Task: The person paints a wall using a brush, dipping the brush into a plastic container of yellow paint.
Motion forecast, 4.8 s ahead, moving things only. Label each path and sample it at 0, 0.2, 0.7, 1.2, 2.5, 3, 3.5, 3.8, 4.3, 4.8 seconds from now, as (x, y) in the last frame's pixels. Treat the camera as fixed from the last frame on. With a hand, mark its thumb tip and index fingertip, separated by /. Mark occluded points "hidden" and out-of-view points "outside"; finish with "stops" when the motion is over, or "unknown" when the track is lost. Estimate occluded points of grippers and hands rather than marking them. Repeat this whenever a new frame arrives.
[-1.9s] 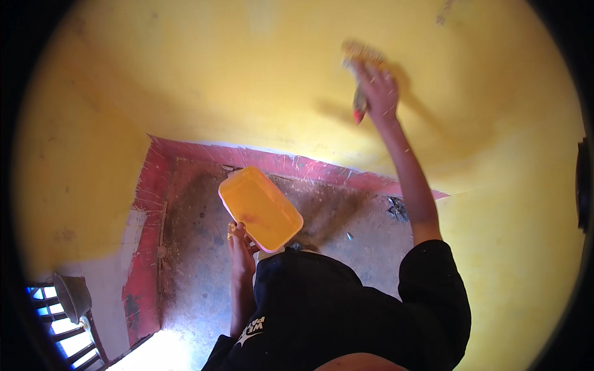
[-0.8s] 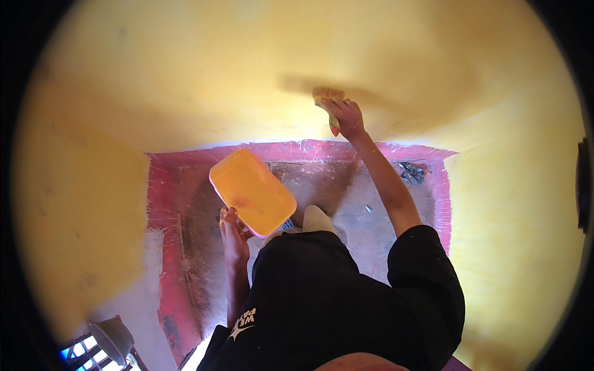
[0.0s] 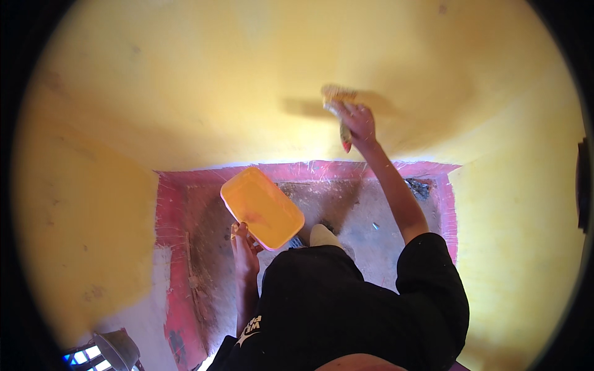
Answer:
wide paintbrush with red-tipped handle: (341, 114) (335, 119) (348, 48) (339, 67) (330, 113) (326, 149) (303, 189) (308, 192) (322, 182) (329, 168)
rectangular plastic paint container: (263, 208) (262, 208) (267, 206) (264, 205) (264, 209) (269, 201) stops
left hand: (240, 223)/(247, 215) (238, 223)/(246, 215) (242, 222)/(252, 214) (242, 222)/(250, 215) (243, 225)/(250, 219) (248, 214)/(253, 208) (258, 213)/(261, 204) (259, 213)/(261, 205) (259, 217)/(263, 208) (258, 218)/(262, 211)
right hand: (344, 116)/(335, 99) (341, 123)/(328, 110) (351, 56)/(337, 34) (341, 78)/(325, 58) (333, 119)/(325, 100) (312, 148)/(314, 132) (292, 193)/(293, 180) (297, 194)/(301, 185) (316, 177)/(320, 165) (329, 160)/(331, 148)

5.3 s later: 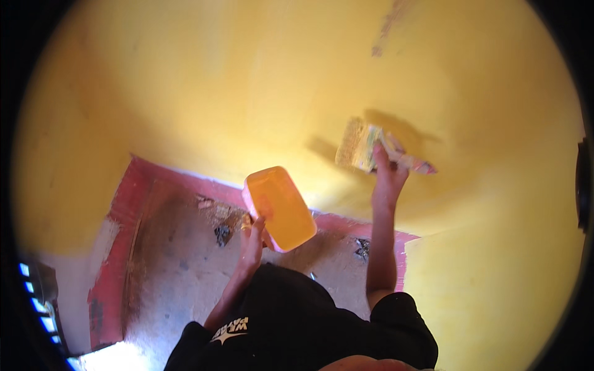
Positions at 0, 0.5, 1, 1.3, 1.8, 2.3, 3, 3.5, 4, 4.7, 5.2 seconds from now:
wide paintbrush with red-tipped handle: (378, 150) (370, 27) (377, 65) (436, 19) (339, 154) (380, 114) (355, 144) (326, 168) (356, 138) (316, 165) (420, 58)
rectangular plastic paint container: (279, 209) (246, 209) (253, 211) (267, 213) (276, 215) (274, 216) (268, 221) (261, 227) (264, 224) (260, 224) (267, 213)
left hand: (259, 219)/(259, 213) (225, 220)/(231, 216) (232, 219)/(238, 215) (246, 221)/(251, 217) (258, 222)/(259, 219) (255, 225)/(257, 222) (249, 227)/(250, 225) (243, 235)/(246, 233) (244, 232)/(248, 229) (242, 231)/(245, 229) (248, 221)/(251, 218)
right hand: (379, 145)/(388, 136) (380, 42)/(365, 12) (376, 69)/(364, 55) (420, 9)/outside (342, 162)/(337, 144) (380, 116)/(380, 102) (354, 146)/(352, 131) (326, 172)/(326, 158) (355, 138)/(355, 124) (318, 169)/(315, 158) (424, 63)/(417, 47)

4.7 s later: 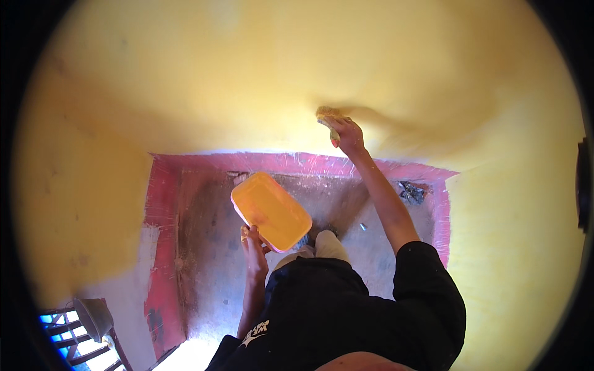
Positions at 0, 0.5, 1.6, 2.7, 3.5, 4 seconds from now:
wide paintbrush with red-tipped handle: (329, 123) outside hidden hidden hidden outside
rectangular plastic paint container: (271, 211) (275, 200) (284, 191) (289, 185) (288, 192) (284, 200)
left hand: (249, 227)/(257, 220) (253, 215)/(260, 207) (264, 204)/(268, 198) (270, 201)/(273, 195) (271, 201)/(273, 198) (267, 211)/(270, 205)
right hand: (334, 128)/(327, 115) outside unknown

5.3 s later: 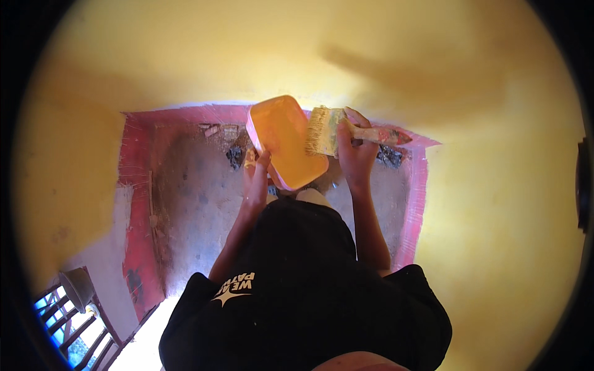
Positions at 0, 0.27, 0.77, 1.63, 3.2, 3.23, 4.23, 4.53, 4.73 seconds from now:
wide paintbrush with red-tipped handle: (347, 133) (357, 107) outside hidden hidden hidden outside (346, 57) (338, 75)
rectangular plastic paint container: (287, 143) (285, 141) (286, 135) (286, 132) (287, 122) (286, 123) (283, 142) (284, 146) (280, 148)
left hand: (263, 151)/(267, 145) (262, 153)/(264, 147) (267, 150)/(267, 144) (267, 148)/(267, 140) (266, 136)/(262, 130) (267, 136)/(264, 130) (266, 154)/(267, 146) (266, 159)/(265, 151) (261, 160)/(263, 153)
right hand: (341, 124)/(347, 111) (359, 99)/(364, 91) outside unknown

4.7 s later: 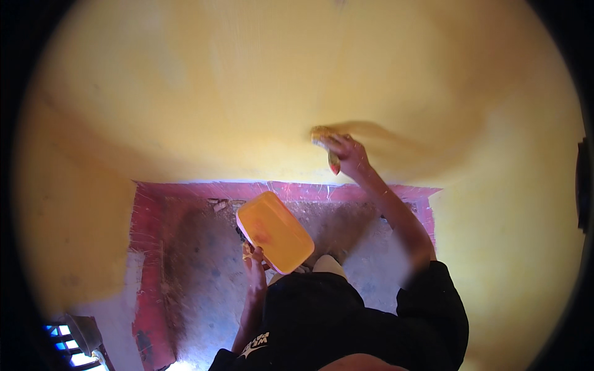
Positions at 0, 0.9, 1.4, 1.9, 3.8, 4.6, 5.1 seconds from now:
wide paintbrush with red-tipped handle: (328, 147) (353, 121) (332, 149) (331, 199) (316, 146) (341, 127) hidden
rectangular plastic paint container: (275, 233) (276, 226) (275, 229) (276, 224) (283, 222) (284, 218) (287, 215)
left hand: (254, 247)/(258, 238) (255, 242)/(258, 232) (254, 243)/(259, 232) (257, 237)/(260, 229) (265, 236)/(267, 228) (264, 233)/(266, 222) (268, 226)/(269, 219)
right hand: (332, 152)/(319, 135) (354, 128)/(343, 111) (335, 155)/(328, 139) (325, 196)/(328, 180) (323, 149)/(304, 134) (352, 128)/(332, 107) unknown

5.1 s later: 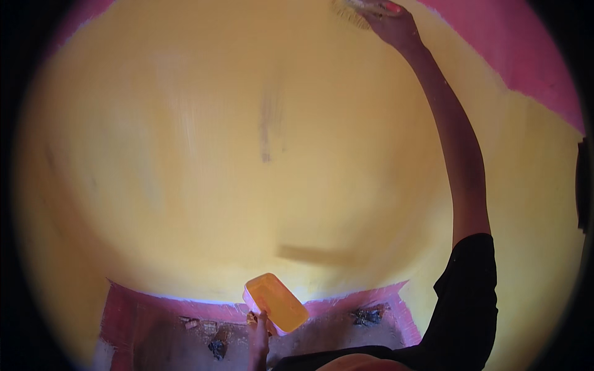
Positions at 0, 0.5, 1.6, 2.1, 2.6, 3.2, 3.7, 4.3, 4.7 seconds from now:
wide paintbrush with red-tipped handle: (364, 7) (319, 140) (298, 248) (305, 176) (289, 267) (309, 226) (289, 265) (277, 299) (273, 305)
rectangular plastic paint container: (276, 304) (275, 307) (273, 311) (274, 315) (267, 324) (264, 326) (258, 321) (258, 318) (254, 321)
left hand: (261, 312)/(260, 310) (258, 316)/(258, 313) (262, 322)/(260, 319) (263, 326)/(260, 324) (256, 336)/(252, 334) (253, 338)/(249, 337) (251, 331)/(248, 332) (255, 325)/(247, 325) (254, 327)/(243, 327)
right hand: (358, 13)/(354, 5) (327, 140)/(305, 126) (303, 256)/(291, 240) (297, 174)/(292, 161) (291, 270)/(282, 260) (312, 232)/(301, 217) (286, 266)/(282, 261) (271, 301)/(266, 294) (267, 309)/(263, 302)

